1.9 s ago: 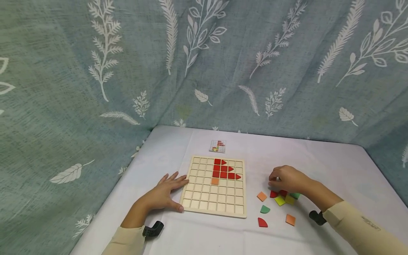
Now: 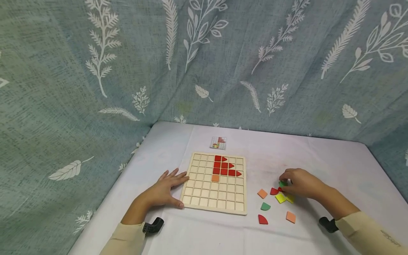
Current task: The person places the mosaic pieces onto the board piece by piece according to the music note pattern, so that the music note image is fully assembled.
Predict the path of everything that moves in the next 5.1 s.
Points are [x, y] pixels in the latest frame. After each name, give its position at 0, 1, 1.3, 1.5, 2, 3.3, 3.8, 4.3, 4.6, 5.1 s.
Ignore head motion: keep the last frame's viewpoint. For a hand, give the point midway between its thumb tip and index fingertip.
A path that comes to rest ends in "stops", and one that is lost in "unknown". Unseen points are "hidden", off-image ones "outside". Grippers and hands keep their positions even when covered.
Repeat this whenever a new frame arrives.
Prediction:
green square tile: [283, 184] [251, 183] [244, 183] [239, 184] [226, 185] [216, 186] stops
right hand: [272, 187] [241, 184] [233, 185] [228, 186] [215, 188] [208, 188] [209, 188] [209, 189] [210, 188] [228, 187]

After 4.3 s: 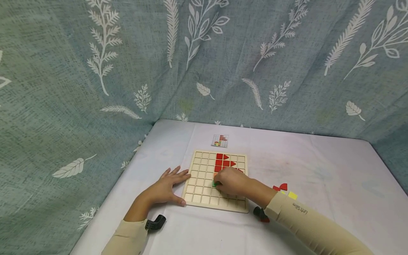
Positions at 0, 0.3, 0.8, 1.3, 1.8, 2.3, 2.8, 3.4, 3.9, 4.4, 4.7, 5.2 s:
orange square tile: [264, 193] [264, 193] [264, 193] [264, 193] [263, 191] [250, 186] [229, 188] [218, 190] [215, 191] hidden hidden hidden
right hand: [211, 187] [211, 186] [230, 185] [251, 184] [252, 192] [239, 189] [218, 190] [208, 193] stops

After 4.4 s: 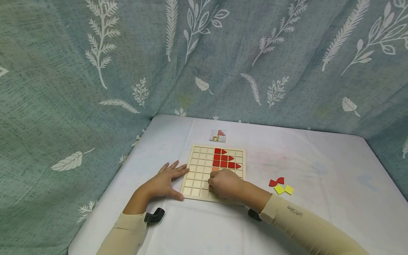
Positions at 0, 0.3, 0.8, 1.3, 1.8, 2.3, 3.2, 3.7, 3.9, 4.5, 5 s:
red quarter-circle tile: [280, 181] [280, 181] [280, 181] [280, 181] [280, 181] [280, 181] [277, 179] [277, 174] [272, 174] [246, 178] [231, 185]
right hand: [204, 186] [204, 186] [207, 187] [226, 181] [254, 177] [272, 180] [268, 181] [266, 177] [261, 176] [234, 180] [220, 188]

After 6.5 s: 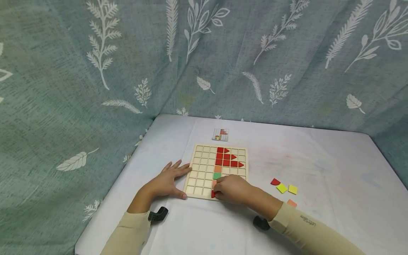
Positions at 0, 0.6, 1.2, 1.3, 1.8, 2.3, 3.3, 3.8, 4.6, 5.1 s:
red quarter-circle tile: [275, 182] [275, 182] [275, 182] [275, 182] [275, 182] [275, 182] [275, 181] [275, 180] [271, 179] [261, 177]
right hand: [212, 194] [209, 192] [207, 191] [207, 191] [219, 189] [251, 185] [267, 185] [262, 179] [259, 183] [250, 180]

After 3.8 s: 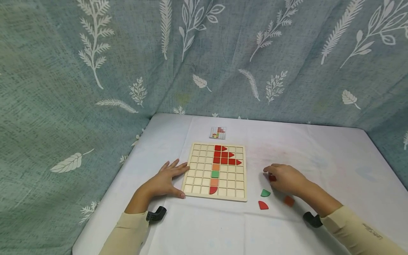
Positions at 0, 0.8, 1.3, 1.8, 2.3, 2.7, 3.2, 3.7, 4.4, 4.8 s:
red quarter-circle tile: [272, 178] [268, 176] [259, 175] [240, 173] [225, 173] [218, 172] [208, 170] [206, 171] stops
right hand: [260, 177] [257, 181] [247, 178] [229, 177] [214, 176] [208, 177] [199, 174] stops

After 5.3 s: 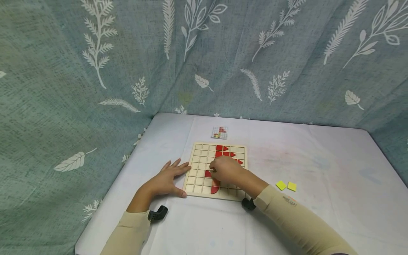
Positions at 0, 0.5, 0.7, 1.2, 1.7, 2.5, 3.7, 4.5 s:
yellow square tile: [280, 186] [280, 186] [280, 186] [280, 186] [280, 186] [281, 185] [256, 179] [224, 179]
right hand: [207, 174] [222, 166] [230, 167] [248, 169] [267, 171] [272, 180] [246, 180] [214, 181]

